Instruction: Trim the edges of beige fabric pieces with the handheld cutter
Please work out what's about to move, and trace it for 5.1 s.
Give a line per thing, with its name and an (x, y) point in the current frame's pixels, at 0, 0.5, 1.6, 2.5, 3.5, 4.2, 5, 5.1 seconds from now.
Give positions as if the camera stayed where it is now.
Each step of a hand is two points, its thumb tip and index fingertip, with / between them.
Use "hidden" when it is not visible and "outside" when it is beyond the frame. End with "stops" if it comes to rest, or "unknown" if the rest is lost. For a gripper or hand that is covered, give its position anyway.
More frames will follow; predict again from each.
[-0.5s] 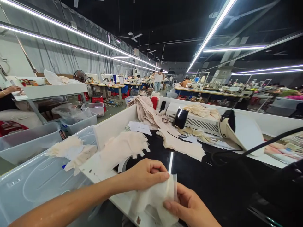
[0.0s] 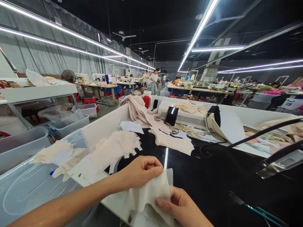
beige fabric piece: (152, 194) (160, 188) (171, 188) (171, 187) (167, 181) stops
left hand: (166, 172)/(159, 176) (166, 167)/(161, 174) (168, 183)/(172, 185) (169, 188)/(169, 191) (164, 190)/(161, 195) (161, 185)/(160, 190) (161, 189)/(160, 195) (161, 189)/(160, 195)

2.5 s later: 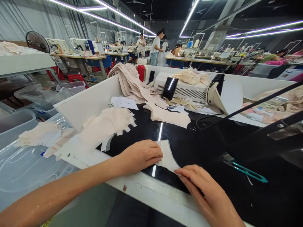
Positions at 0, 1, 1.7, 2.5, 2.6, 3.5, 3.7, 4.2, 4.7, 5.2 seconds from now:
beige fabric piece: (165, 157) (161, 152) (161, 152) (161, 151) (161, 150) (162, 150) (162, 151) (162, 152) (159, 153) (148, 155)
left hand: (162, 159)/(162, 160) (158, 160)/(155, 164) (155, 156)/(154, 160) (155, 159)/(154, 164) (155, 159)/(154, 164) (157, 159)/(155, 163) (157, 159)/(155, 164) (155, 158)/(154, 164) (148, 155)/(150, 160) outside
right hand: (182, 177)/(173, 174) (176, 170)/(163, 162) (175, 171)/(162, 162) (175, 171)/(162, 162) (175, 171)/(162, 162) (177, 173)/(163, 162) (178, 173)/(162, 162) (182, 173)/(163, 162) (177, 171)/(163, 162) (168, 166)/(163, 165)

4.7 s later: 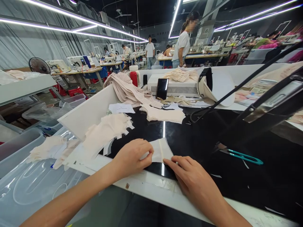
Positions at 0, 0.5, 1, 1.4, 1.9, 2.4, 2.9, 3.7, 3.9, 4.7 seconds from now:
beige fabric piece: (158, 151) (147, 154) (153, 153) (152, 168) (155, 167) (151, 167) (148, 167) (151, 157) (152, 155) (154, 165)
left hand: (148, 154)/(150, 159) outside (149, 153)/(149, 154) (166, 151)/(158, 153) (171, 147)/(162, 155) (172, 160)/(161, 159) (168, 158)/(156, 159) (164, 157)/(153, 160) (164, 158)/(153, 161) (168, 156)/(161, 159)
right hand: (177, 166)/(163, 159) (167, 162)/(163, 162) (167, 155)/(167, 164) (172, 151)/(169, 158) (175, 148)/(171, 155) (169, 153)/(164, 159) (170, 149)/(167, 154) (166, 155)/(162, 158) (166, 155)/(162, 158) (168, 156)/(166, 160)

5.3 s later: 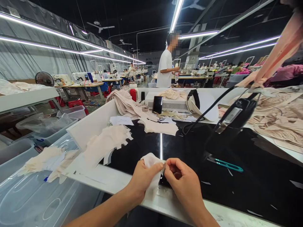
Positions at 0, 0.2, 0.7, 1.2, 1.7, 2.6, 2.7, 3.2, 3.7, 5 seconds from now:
beige fabric piece: (153, 172) (153, 172) (154, 166) (149, 162) (153, 165) (155, 165) (155, 165) (153, 166) (156, 168) (160, 170)
teal thread snips: (226, 165) (226, 165) (226, 165) (226, 165) (226, 165) (226, 165) (226, 165) (226, 165) (226, 165) (215, 189)
left hand: (168, 164)/(161, 168) (170, 164)/(161, 167) (170, 161)/(165, 167) (163, 155)/(157, 164) (166, 157)/(164, 165) (170, 160)/(166, 169) (170, 160)/(165, 170) (167, 158)/(161, 168) (167, 160)/(161, 170) (173, 161)/(166, 168)
right hand: (165, 165)/(163, 169) (165, 165)/(164, 170) (166, 165)/(165, 169) (172, 162)/(172, 165) (165, 162)/(161, 162) (167, 162)/(165, 166) (169, 162)/(166, 165) (190, 168)/(186, 170) (219, 164)/(215, 154) (195, 180)/(192, 182)

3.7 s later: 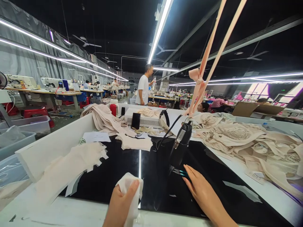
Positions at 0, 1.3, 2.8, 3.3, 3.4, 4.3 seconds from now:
teal thread snips: (181, 172) (177, 201) (161, 186) (152, 189) (152, 189) (149, 190)
left hand: (141, 178)/(136, 191) (146, 178)/(140, 188) (145, 186)/(140, 195) (146, 182)/(139, 192) (146, 183)/(140, 193) (150, 186)/(143, 196)
right hand: (184, 176)/(181, 167) (164, 195)/(163, 199) (151, 181)/(148, 185) (156, 197)/(150, 189) (156, 198)/(150, 189) (154, 197)/(149, 191)

